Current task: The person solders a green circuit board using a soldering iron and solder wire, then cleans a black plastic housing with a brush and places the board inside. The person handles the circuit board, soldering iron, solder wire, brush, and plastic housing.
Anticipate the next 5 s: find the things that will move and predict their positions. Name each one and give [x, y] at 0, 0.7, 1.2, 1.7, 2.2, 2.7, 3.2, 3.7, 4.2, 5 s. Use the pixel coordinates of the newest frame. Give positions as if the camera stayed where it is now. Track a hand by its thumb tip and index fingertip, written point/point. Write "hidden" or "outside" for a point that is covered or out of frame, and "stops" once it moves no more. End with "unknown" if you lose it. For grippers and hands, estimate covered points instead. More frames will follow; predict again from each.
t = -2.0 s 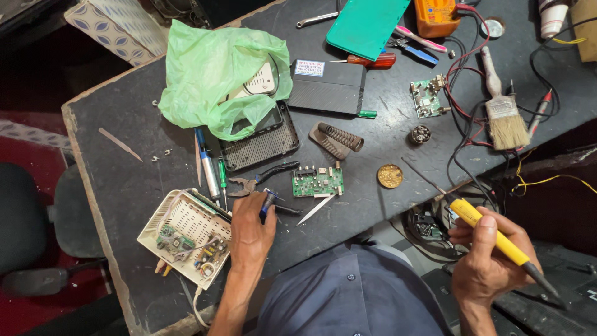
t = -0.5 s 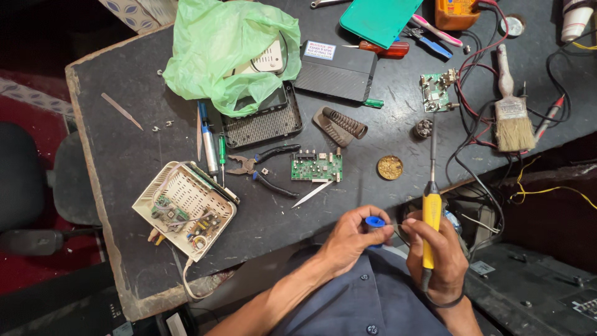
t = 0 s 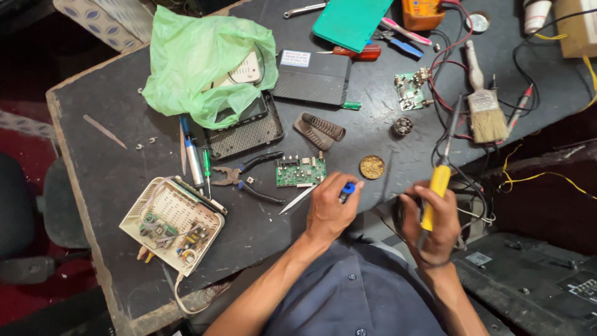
yellow soldering iron: [438, 185] [416, 162] [413, 162] [426, 200] [404, 208] [396, 210] [393, 208] stops
blue solder wire spool: [347, 191] [365, 169] [365, 170] [306, 189] [305, 180] stops
left hand: [361, 186]/[355, 184] [373, 167]/[369, 164] [373, 166]/[371, 163] [315, 182]/[310, 179] [313, 178]/[308, 171] stops
right hand: [404, 196]/[421, 188] [376, 182]/[401, 162] [375, 181]/[398, 163] [424, 209]/[432, 185] [427, 210]/[406, 198] [418, 212]/[398, 201] [414, 211]/[396, 200] stops

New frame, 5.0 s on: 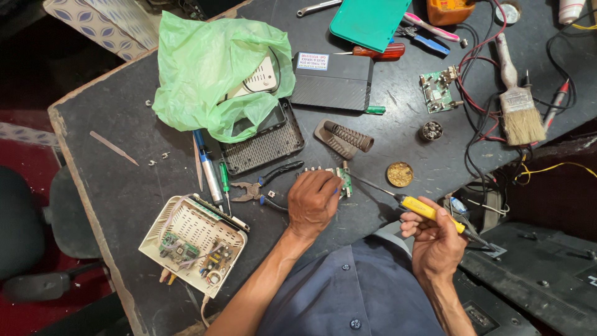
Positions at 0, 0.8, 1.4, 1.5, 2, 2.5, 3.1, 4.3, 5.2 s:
yellow soldering iron: [421, 208] [423, 211] [421, 209] [422, 210] [422, 210] [421, 211] [424, 213] [405, 161] [407, 166]
green circuit board with white connector strip: [341, 180] [341, 180] [341, 180] [341, 180] [341, 180] [341, 180] [341, 180] [341, 180] [330, 202]
left hand: [341, 187]/[338, 181] [338, 187]/[336, 181] [338, 188]/[336, 182] [338, 187]/[336, 183] [339, 189]/[337, 184] [339, 189]/[337, 184] [338, 186]/[336, 184] [337, 211]/[329, 192] [346, 224]/[327, 179]
right hand: [444, 211]/[421, 199] [446, 214]/[423, 202] [444, 211]/[420, 201] [445, 210]/[420, 202] [446, 208]/[420, 202] [445, 208]/[420, 202] [448, 213]/[424, 204] [422, 166]/[406, 153] [367, 199]/[366, 169]

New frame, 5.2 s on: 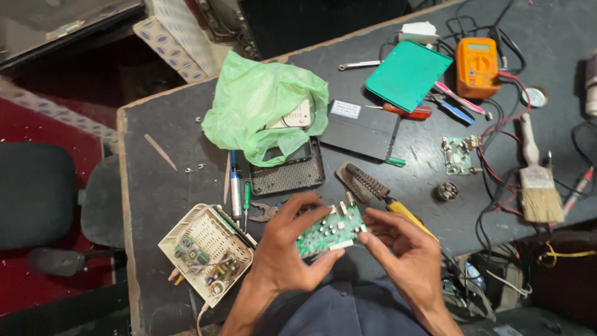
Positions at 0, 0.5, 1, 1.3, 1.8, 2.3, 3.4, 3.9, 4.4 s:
green circuit board with white connector strip: [328, 231] [306, 250] [307, 251] [307, 251] [322, 268] [362, 237] [382, 139] [377, 136] [377, 136]
paintbrush with pale handle: [535, 175] [535, 175] [535, 175] [535, 175] [535, 175] [535, 175] [535, 175] [535, 158] outside
black perforated plastic housing: [287, 174] [287, 174] [287, 174] [287, 174] [287, 174] [287, 174] [272, 174] [276, 171] [292, 184]
left hand: [337, 253]/[329, 210] [319, 279]/[300, 225] [324, 281]/[303, 225] [322, 274]/[304, 226] [338, 295]/[320, 243] [272, 190]/[259, 174] [275, 190]/[270, 184] [269, 182]/[245, 165] [267, 203]/[267, 193]
right hand: [362, 237]/[367, 211] [354, 257]/[361, 235] [356, 257]/[364, 236] [356, 255]/[364, 235] [366, 260]/[366, 222] [400, 240]/[407, 208] [402, 141]/[416, 121] [526, 179]/[557, 163] [561, 174]/[596, 161]

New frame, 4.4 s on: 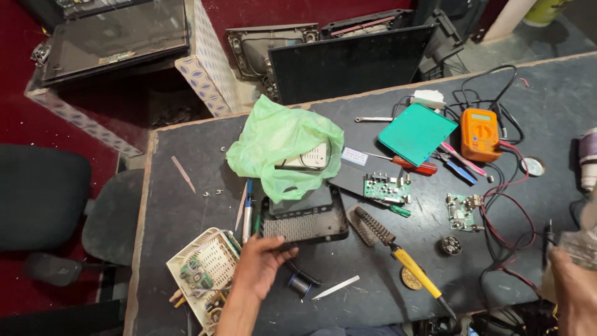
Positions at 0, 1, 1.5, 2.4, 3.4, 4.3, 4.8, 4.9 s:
paintbrush with pale handle: [580, 241] [350, 235] [317, 229] [303, 205] [300, 210] [376, 215] [380, 214] [350, 214]
black perforated plastic housing: [303, 222] [310, 204] [313, 188] [291, 197] [292, 206] [287, 214] [279, 207] [285, 206]
left hand: [278, 237]/[278, 229] [272, 215]/[298, 193] [249, 210]/[283, 185] [251, 203]/[282, 188] [252, 195]/[282, 190] [228, 210]/[259, 200] [227, 211]/[253, 197] [229, 203]/[257, 190]
right hand: [547, 241]/[576, 232] [346, 213]/[353, 203] [315, 211]/[328, 192] [310, 214]/[317, 194] [301, 221]/[297, 208] [342, 197]/[357, 185] [343, 200]/[355, 183] [320, 212]/[327, 200]

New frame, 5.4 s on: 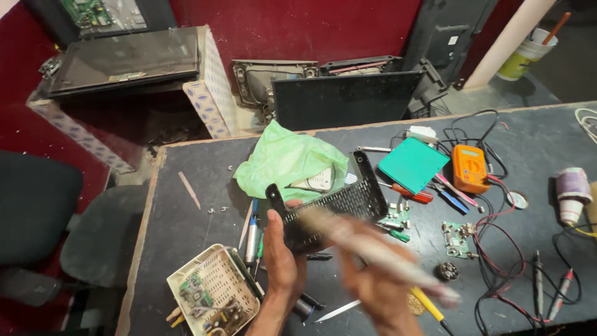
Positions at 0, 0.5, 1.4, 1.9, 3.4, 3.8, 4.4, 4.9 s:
green circuit board with white connector strip: [396, 215] [396, 215] [396, 215] [396, 215] [396, 215] [402, 210] [427, 194] [374, 249]
paintbrush with pale handle: [364, 245] [375, 203] [497, 219] [529, 246] [545, 245] stops
black perforated plastic housing: [334, 210] [326, 222] [327, 210] [283, 209] [289, 288] [342, 263] [338, 239] [346, 234]
left hand: [270, 215]/[298, 204] [273, 209]/[307, 203] [250, 202]/[289, 198] [267, 220]/[251, 203] [275, 317]/[259, 296] [297, 278]/[311, 263] [281, 236]/[314, 232] [297, 231]/[318, 222]
right hand: [319, 251]/[326, 238] [341, 223]/[347, 203] [484, 214]/[486, 199] [514, 240]/[529, 232] [452, 232]/[456, 209] [406, 233]/[404, 199] [434, 216]/[440, 187] [395, 274]/[386, 230]

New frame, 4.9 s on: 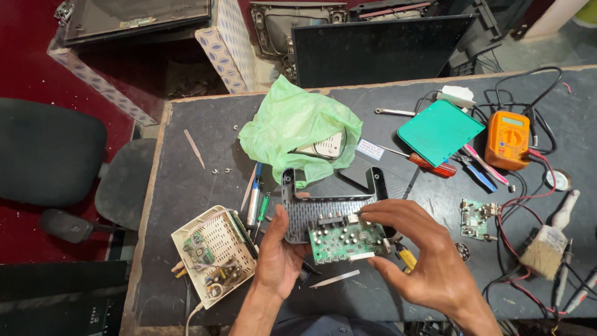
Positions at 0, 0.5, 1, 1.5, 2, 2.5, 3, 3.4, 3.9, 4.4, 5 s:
green circuit board with white connector strip: [347, 240] [345, 234] [353, 225] [345, 223] [346, 223] [353, 220] [345, 209] [346, 219] hidden hidden [345, 197]
black perforated plastic housing: [331, 213] [336, 212] [344, 217] [345, 219] [347, 219] [351, 223] [344, 213] [341, 221] hidden hidden [344, 198]
left hand: [279, 209]/[305, 198] [283, 208]/[307, 195] [293, 204]/[316, 194] [297, 206]/[321, 198] [298, 205]/[324, 201] [314, 210]/[335, 215] [329, 212]/[331, 206] [339, 212]/[332, 196] [410, 182]/[400, 169] [418, 198]/[415, 183] [335, 203]/[330, 188]
right hand: [373, 262]/[368, 217] [374, 254]/[368, 232] [381, 248]/[377, 233] [367, 251]/[365, 234] [370, 245]/[363, 231] [378, 235]/[383, 219] [376, 227]/[376, 219] [364, 236]/[374, 240] [404, 223]/[417, 218] [372, 221]/[391, 205] [375, 208]/[399, 186]

